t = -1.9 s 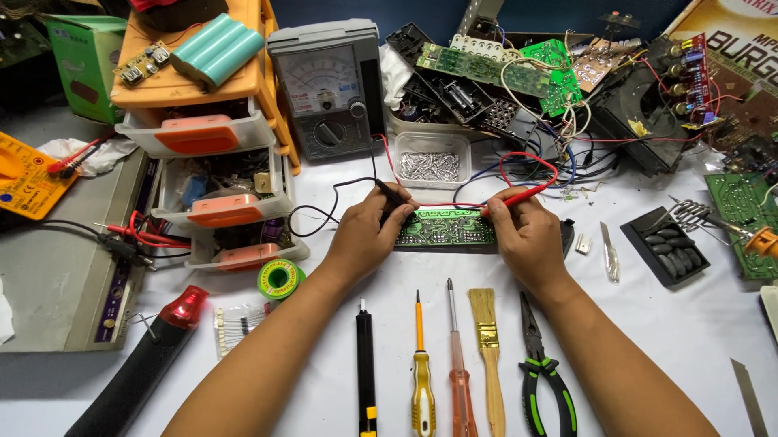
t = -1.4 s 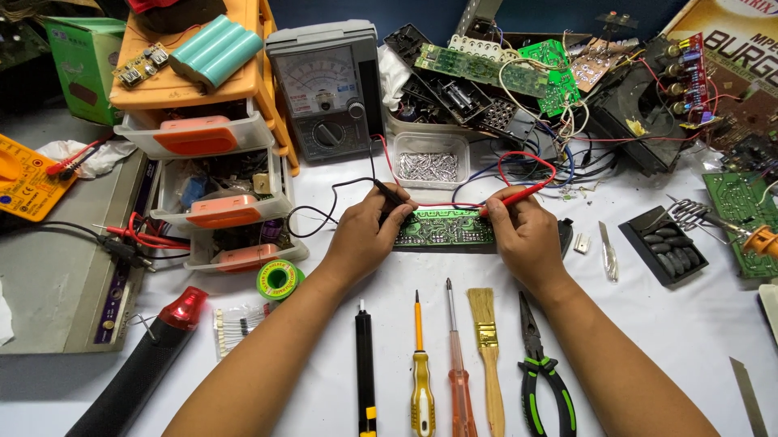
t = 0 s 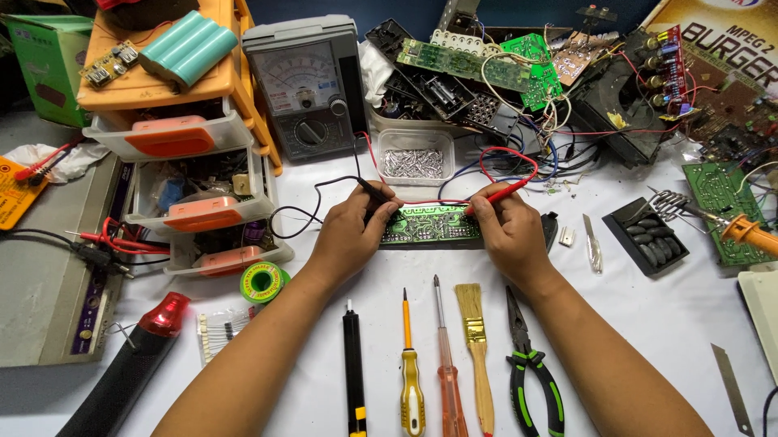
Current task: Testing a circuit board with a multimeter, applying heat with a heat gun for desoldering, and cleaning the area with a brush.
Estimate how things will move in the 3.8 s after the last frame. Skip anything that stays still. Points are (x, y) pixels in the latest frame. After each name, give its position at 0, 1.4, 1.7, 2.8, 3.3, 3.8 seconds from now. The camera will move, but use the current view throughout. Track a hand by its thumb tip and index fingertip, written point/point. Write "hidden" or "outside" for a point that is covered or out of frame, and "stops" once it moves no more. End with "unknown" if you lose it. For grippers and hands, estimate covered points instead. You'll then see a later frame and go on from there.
black multimeter probe: (376, 194) (375, 194) (375, 194) (338, 207) stops
left hand: (392, 201)/(392, 197) (393, 202)/(393, 197) (393, 201)/(391, 198) (357, 211)/(354, 207) stops

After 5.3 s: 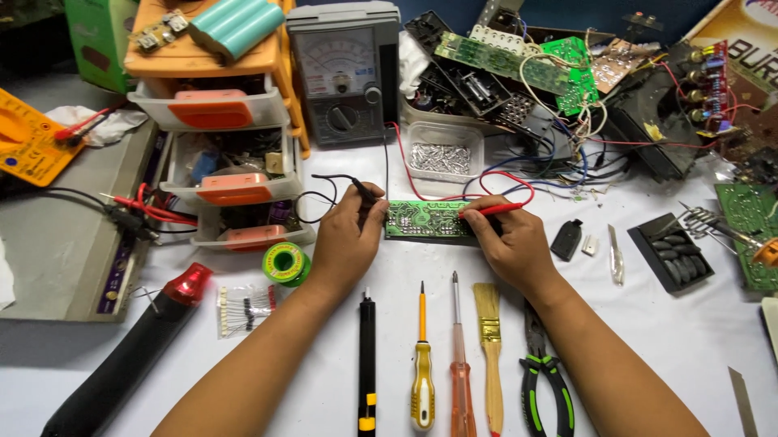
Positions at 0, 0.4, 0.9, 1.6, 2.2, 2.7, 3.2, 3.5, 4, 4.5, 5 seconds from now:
red multimeter probe: (497, 209) (497, 209) (508, 204) (512, 204) (510, 204) (510, 204) (508, 204) (509, 204) (508, 207) (513, 203) (560, 203)
right hand: (472, 208)/(466, 208) (472, 208)/(467, 211) (478, 203)/(472, 206) (485, 205)/(478, 208) (484, 204)/(479, 206) (484, 205)/(478, 208) (484, 203)/(478, 207) (481, 206)/(477, 206) (483, 208)/(476, 209) (479, 206)/(475, 207) (531, 199)/(519, 204)

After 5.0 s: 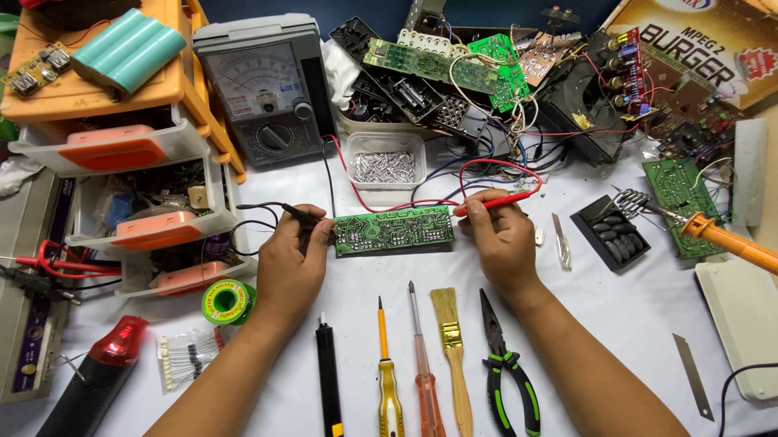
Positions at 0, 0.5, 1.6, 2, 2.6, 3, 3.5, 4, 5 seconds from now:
red multimeter probe: (502, 202) (497, 205) stops
right hand: (475, 201)/(464, 206) (471, 206)/(463, 208) (460, 211)/(457, 213) (462, 212)/(459, 211) (464, 209)/(460, 211) stops

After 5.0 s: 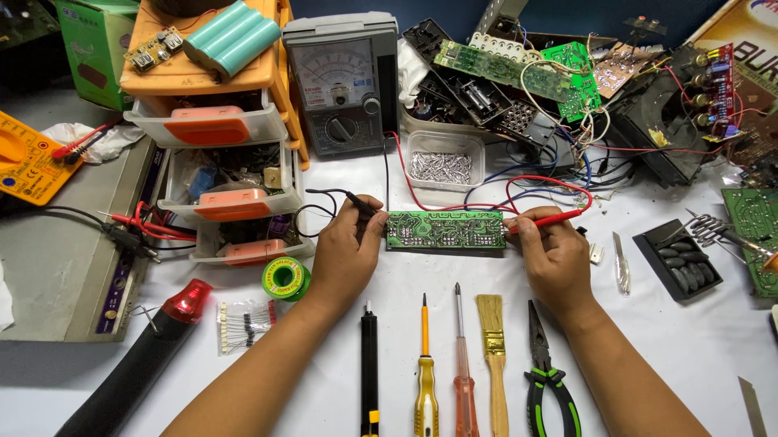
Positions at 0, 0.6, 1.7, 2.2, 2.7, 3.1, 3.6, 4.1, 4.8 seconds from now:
black multimeter probe: (362, 205) (363, 206) (356, 182) stops
red multimeter probe: (554, 218) (554, 218) (517, 150) (506, 177) stops
wooden-handled paintbrush: (495, 358) (495, 358) (495, 358) (495, 358) (494, 358) (556, 264) (536, 217) stops
left hand: (383, 213)/(380, 208) (382, 212)/(379, 208) (404, 236)/(399, 201) (413, 254)/(410, 206) (418, 253)/(409, 205) (413, 252)/(410, 203) stops
right hand: (526, 218)/(518, 223) (522, 220)/(516, 224) (510, 169)/(517, 137) (533, 283)/(526, 288) (504, 389)/(503, 390) (553, 280)/(551, 260) (504, 241)/(506, 218) (512, 232)/(517, 214) (514, 226)/(517, 215)

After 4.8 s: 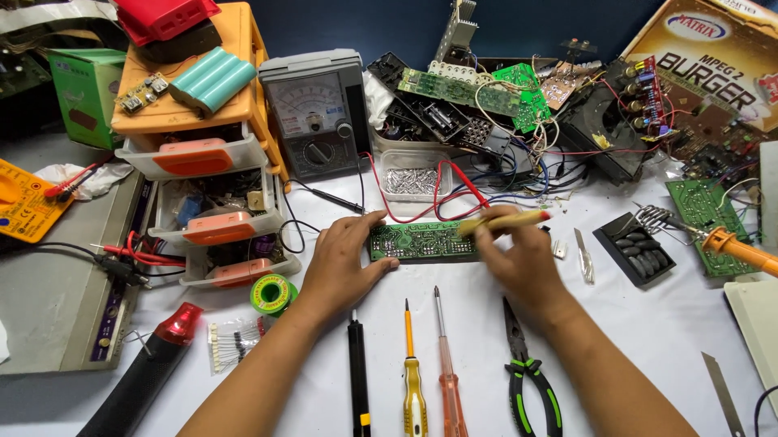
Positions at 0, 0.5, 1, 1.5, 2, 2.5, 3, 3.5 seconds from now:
wooden-handled paintbrush: (502, 222) (491, 225) (457, 212) (397, 231) (403, 218) (472, 196) (505, 308) (485, 353)
left hand: (391, 264)/(384, 212) (391, 264)/(384, 210) (390, 263)/(381, 208) (387, 262)/(374, 202) (390, 268)/(367, 194) (394, 265)/(362, 190) (389, 246)/(375, 202) (362, 237)/(371, 218)
right hand: (481, 228)/(483, 218) (453, 232)/(458, 225) (435, 226)/(437, 216) (379, 252)/(378, 234) (384, 235)/(383, 218) (449, 214)/(453, 201) (497, 340)/(499, 279) (487, 347)/(486, 345)

